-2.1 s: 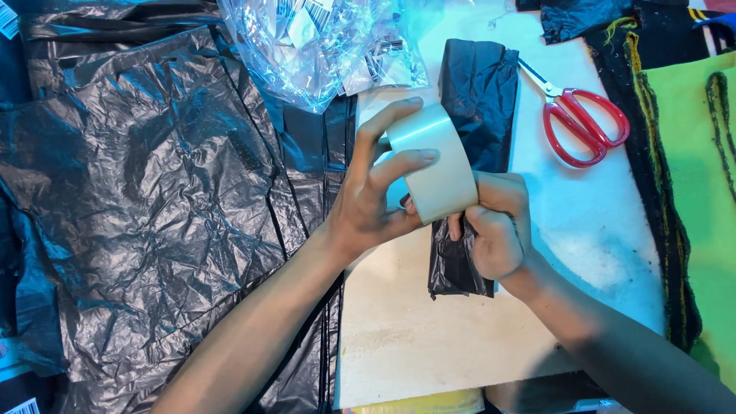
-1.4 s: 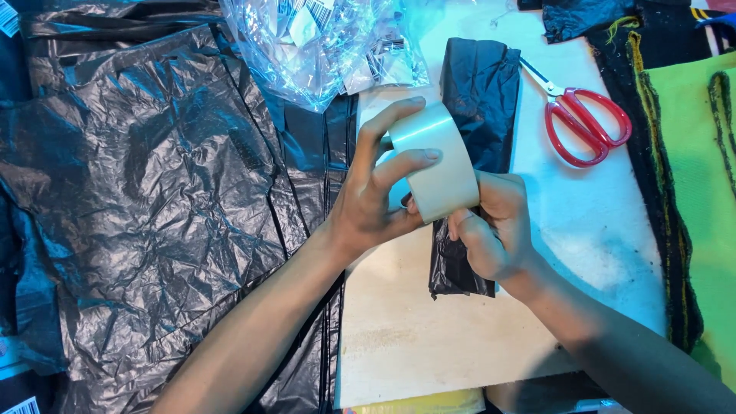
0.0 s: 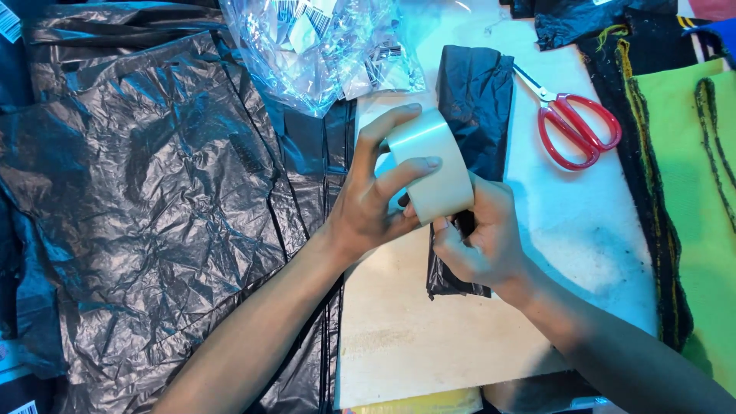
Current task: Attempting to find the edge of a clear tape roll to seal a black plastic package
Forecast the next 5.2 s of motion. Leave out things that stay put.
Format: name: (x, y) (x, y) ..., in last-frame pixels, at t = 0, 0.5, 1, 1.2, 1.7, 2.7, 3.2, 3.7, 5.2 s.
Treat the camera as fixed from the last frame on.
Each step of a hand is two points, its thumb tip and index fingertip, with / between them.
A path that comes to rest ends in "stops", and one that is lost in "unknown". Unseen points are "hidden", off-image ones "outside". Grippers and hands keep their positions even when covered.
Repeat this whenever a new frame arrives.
roll of clear packing tape: (430, 167) (430, 165) (429, 165) (431, 167) (433, 168) (440, 173) (448, 172) (441, 169) (437, 166)
left hand: (441, 204)/(429, 164) (445, 205)/(437, 161) (442, 204)/(436, 162) (443, 206)/(438, 164) (435, 211)/(441, 166) (429, 217)/(433, 152) (439, 216)/(452, 163) (447, 206)/(444, 153) (437, 214)/(446, 160)
right hand: (431, 226)/(419, 200) (426, 228)/(426, 197) (415, 233)/(423, 186) (416, 228)/(421, 191) (448, 216)/(444, 230) (464, 218)/(432, 232) (469, 212)/(430, 192) (461, 211)/(430, 190) (449, 215)/(433, 212)

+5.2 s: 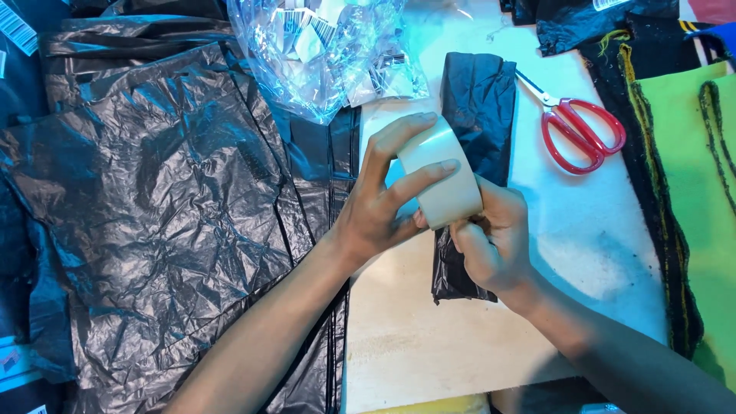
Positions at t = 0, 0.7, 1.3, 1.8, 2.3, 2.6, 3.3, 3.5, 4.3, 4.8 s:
left hand: (440, 218)/(448, 165) (447, 215)/(443, 165) (445, 215)/(441, 161) (450, 209)/(439, 162) stops
right hand: (452, 220)/(437, 216) (439, 226)/(424, 206) (436, 228)/(429, 195) (429, 232)/(428, 193) (424, 233)/(427, 187) (416, 237)/(428, 183) (409, 239)/(425, 181) (410, 238)/(426, 178) (457, 214)/(432, 219) (463, 218)/(446, 230)

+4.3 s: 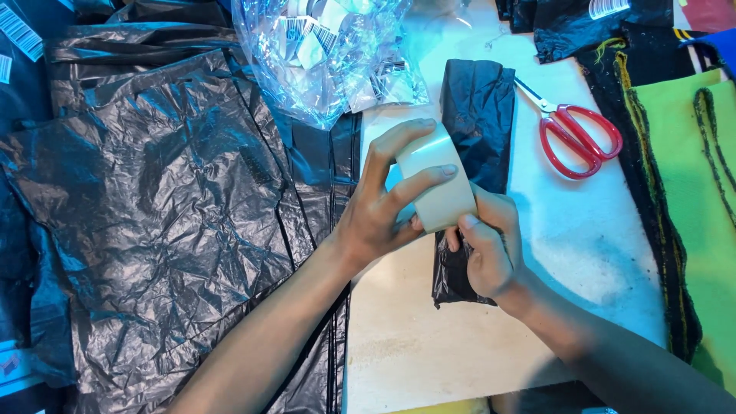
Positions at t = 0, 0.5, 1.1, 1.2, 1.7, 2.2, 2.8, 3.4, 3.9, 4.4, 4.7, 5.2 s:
roll of clear packing tape: (436, 178) (438, 178) (449, 184) (450, 184) (438, 188) (436, 187) (434, 186) stops
left hand: (453, 211)/(445, 171) (448, 211)/(447, 172) (463, 219)/(460, 187) (464, 218)/(458, 189) (448, 237)/(420, 138) (443, 246)/(425, 144) (453, 231)/(426, 145) (448, 200)/(415, 148) (443, 195)/(415, 150) (440, 191)/(416, 148) stops
right hand: (456, 217)/(432, 222) (462, 221)/(446, 233) (475, 222)/(470, 225) (476, 225)/(473, 231) (464, 239)/(440, 226) (458, 227)/(429, 231) (443, 228)/(414, 231) (450, 234)/(428, 227) (442, 236)/(420, 223) (435, 245)/(418, 222) (429, 242)/(416, 217) (436, 241)/(419, 226)

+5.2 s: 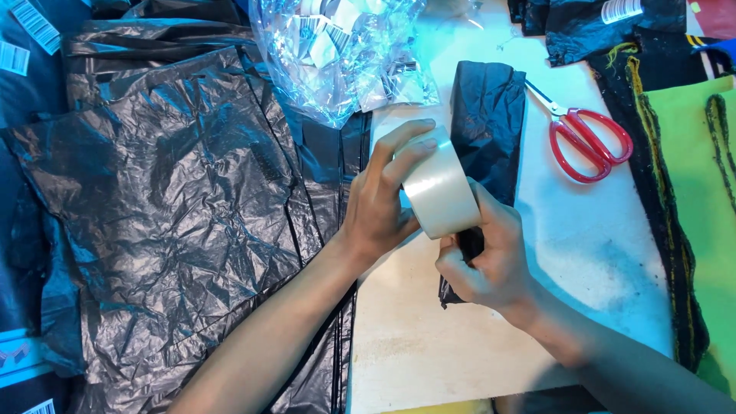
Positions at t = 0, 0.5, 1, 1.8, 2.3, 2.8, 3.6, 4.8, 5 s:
left hand: (451, 188)/(431, 146) (454, 190)/(441, 153) (453, 189)/(445, 151) (449, 184)/(448, 150) (450, 185)/(449, 143) (458, 194)/(446, 143) (450, 173)/(451, 165) (450, 174)/(467, 172) (449, 171)/(466, 168)
right hand: (445, 241)/(428, 225) (470, 232)/(439, 229) (471, 228)/(436, 231) (446, 227)/(434, 222) (455, 218)/(441, 227) (471, 223)/(434, 222) (471, 220)/(442, 232) (477, 218)/(443, 241) (468, 222)/(439, 242)

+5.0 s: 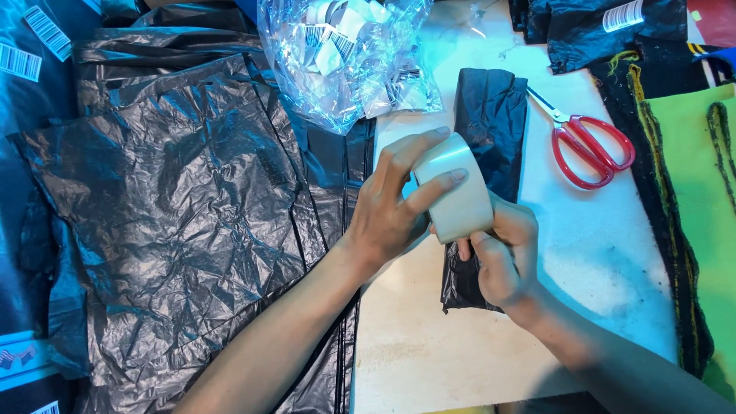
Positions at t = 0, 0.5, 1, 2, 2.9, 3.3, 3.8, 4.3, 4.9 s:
left hand: (451, 177)/(468, 174) (451, 178)/(468, 179) (451, 182)/(465, 178) (450, 181)/(458, 175) (453, 184)/(461, 176) (457, 186)/(467, 177) (457, 183)/(469, 179) (459, 184)/(469, 179) (464, 198)/(476, 189)
right hand: (470, 228)/(441, 248) (456, 213)/(428, 236) (449, 236)/(439, 231) (441, 238)/(432, 221) (443, 237)/(433, 221) (454, 230)/(441, 243) (470, 231)/(441, 243) (477, 230)/(436, 234) (488, 233)/(448, 238)

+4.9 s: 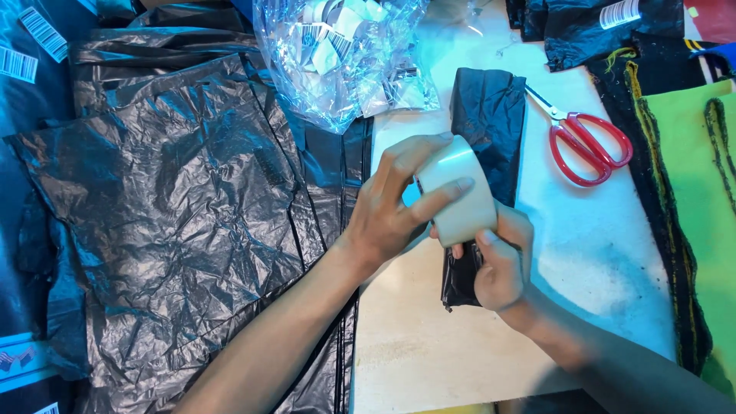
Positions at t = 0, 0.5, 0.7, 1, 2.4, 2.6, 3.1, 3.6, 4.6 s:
roll of clear packing tape: (455, 191) (453, 191) (455, 186) (464, 175) (440, 188) (441, 190) (438, 192) (438, 200) (426, 206)
left hand: (461, 196)/(473, 187) (445, 171)/(423, 141) (431, 181)/(430, 127) (407, 165)/(414, 114) (431, 255)/(424, 139) (437, 262)/(428, 143) (431, 258)/(428, 148) (443, 278)/(429, 169) (423, 271)/(423, 150)
right hand: (485, 231)/(446, 236) (480, 225)/(444, 246) (473, 225)/(434, 243) (471, 220)/(429, 231) (445, 236)/(423, 240) (448, 236)/(427, 242) (451, 239)/(432, 251) (457, 242)/(439, 260) (436, 244)/(418, 257)

